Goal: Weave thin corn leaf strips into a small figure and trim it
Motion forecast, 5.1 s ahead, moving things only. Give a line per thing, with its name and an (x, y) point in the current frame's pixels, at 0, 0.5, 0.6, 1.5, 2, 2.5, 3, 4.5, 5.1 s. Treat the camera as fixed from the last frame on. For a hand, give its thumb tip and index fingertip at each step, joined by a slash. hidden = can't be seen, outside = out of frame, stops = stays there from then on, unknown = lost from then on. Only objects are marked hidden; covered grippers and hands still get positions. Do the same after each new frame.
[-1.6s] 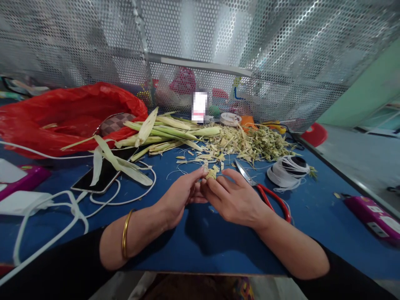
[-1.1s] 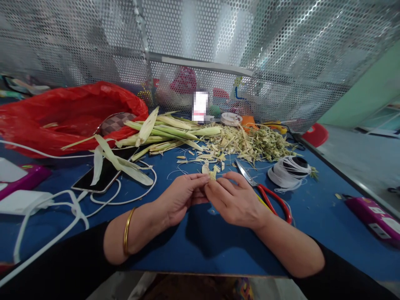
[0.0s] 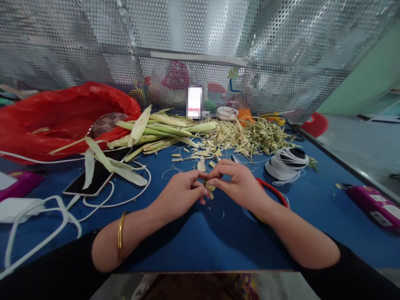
small woven corn leaf figure: (209, 188) (212, 190) (211, 191) (212, 193) (198, 164) (200, 166) (198, 168) (203, 172) (203, 174)
left hand: (206, 193)/(215, 182) (216, 195)/(217, 199) (217, 196)/(216, 203) (218, 197)/(212, 208) (203, 164)/(206, 163) (207, 170)/(211, 167) (204, 174)/(208, 166) (212, 174)/(206, 181) (212, 179)/(209, 179)
right hand: (210, 179)/(211, 184) (208, 180)/(212, 186) (208, 179)/(211, 184) (208, 177)/(211, 186) (201, 177)/(203, 186) (201, 180)/(202, 191) (211, 173)/(213, 182) (206, 180)/(210, 189) (210, 178)/(210, 187)

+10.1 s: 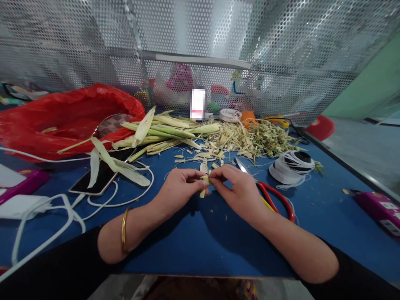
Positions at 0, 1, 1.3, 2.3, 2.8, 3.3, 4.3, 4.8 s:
left hand: (213, 183)/(212, 181) (210, 180)/(211, 182) (210, 182)/(212, 181) (209, 181)/(206, 176) (210, 180)/(206, 179) stops
right hand: (214, 179)/(211, 181) (210, 179)/(213, 173) (210, 181)/(214, 179) (210, 179)/(210, 181) stops

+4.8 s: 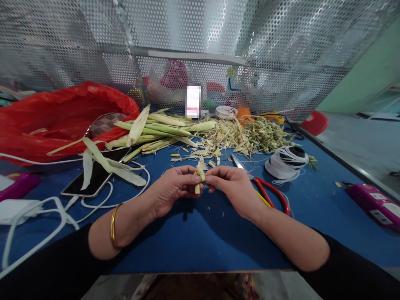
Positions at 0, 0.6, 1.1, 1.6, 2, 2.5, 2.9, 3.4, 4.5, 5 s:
small woven corn leaf figure: (201, 177) (202, 177) (201, 176) (200, 174) (201, 174) (199, 173) (201, 173) (201, 175) (207, 190) (209, 192)
left hand: (205, 179)/(201, 178) (207, 179)/(205, 178) (206, 175)/(203, 175) (204, 174)/(202, 173) (207, 170)/(204, 171) (204, 170)/(202, 171) (211, 179)/(204, 178) (207, 176)/(202, 175) (212, 191)/(210, 195) (215, 194)/(210, 202)
right hand: (205, 178)/(204, 180) (206, 177)/(208, 181) (204, 177)/(205, 180) (207, 176)/(207, 178) (209, 169)/(212, 174) (206, 177)/(204, 179) (209, 179)/(207, 186) (209, 176)/(210, 183) (205, 178)/(204, 182) (208, 177)/(212, 182)

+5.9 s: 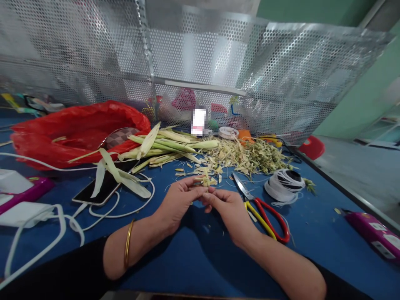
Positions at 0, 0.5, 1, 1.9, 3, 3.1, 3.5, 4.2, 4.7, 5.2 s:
small woven corn leaf figure: (205, 184) (203, 190) (204, 188) (206, 197) (207, 208) (208, 210) (210, 215) (214, 214) (215, 219) (203, 192)
left hand: (211, 189)/(211, 185) (207, 189)/(204, 181) (208, 189)/(206, 182) (213, 194)/(212, 198) (217, 210)/(209, 212) (217, 211)/(209, 212) (216, 215)/(210, 216) (222, 206)/(215, 216) (222, 216)/(213, 229) (211, 185)/(210, 195)
right hand: (202, 193)/(207, 211) (202, 201)/(203, 216) (213, 187)/(214, 197) (211, 188)/(213, 193) (207, 197)/(206, 198) (207, 198)/(207, 198) (208, 201)/(209, 200) (211, 197)/(213, 204) (211, 197)/(213, 205) (214, 192)/(221, 203)

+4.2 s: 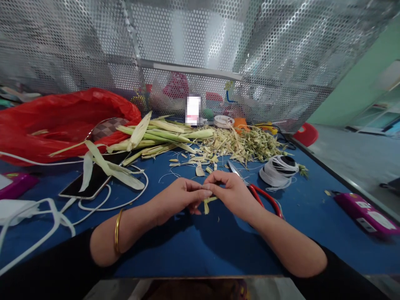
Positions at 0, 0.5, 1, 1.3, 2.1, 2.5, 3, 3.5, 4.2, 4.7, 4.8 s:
small woven corn leaf figure: (208, 202) (208, 207) (196, 181) (200, 179) (201, 181) (202, 190) (203, 202) (206, 202) (205, 199) (210, 207) (206, 192)
left hand: (215, 193)/(208, 204) (216, 203)/(207, 216) (204, 173)/(204, 184) (209, 183)/(204, 187) (202, 172)/(198, 186) (210, 187)/(203, 194) (212, 196)/(211, 199) (214, 198)/(213, 203) (211, 191)/(207, 199) (207, 199)/(209, 205) (208, 189)/(205, 197)
right hand: (205, 185)/(207, 192) (205, 185)/(206, 193) (207, 180)/(214, 191) (203, 186)/(212, 199) (208, 174)/(210, 190) (208, 181)/(214, 193) (202, 185)/(202, 190) (209, 182)/(212, 191) (208, 180)/(210, 188) (206, 182)/(206, 192) (212, 174)/(207, 179)

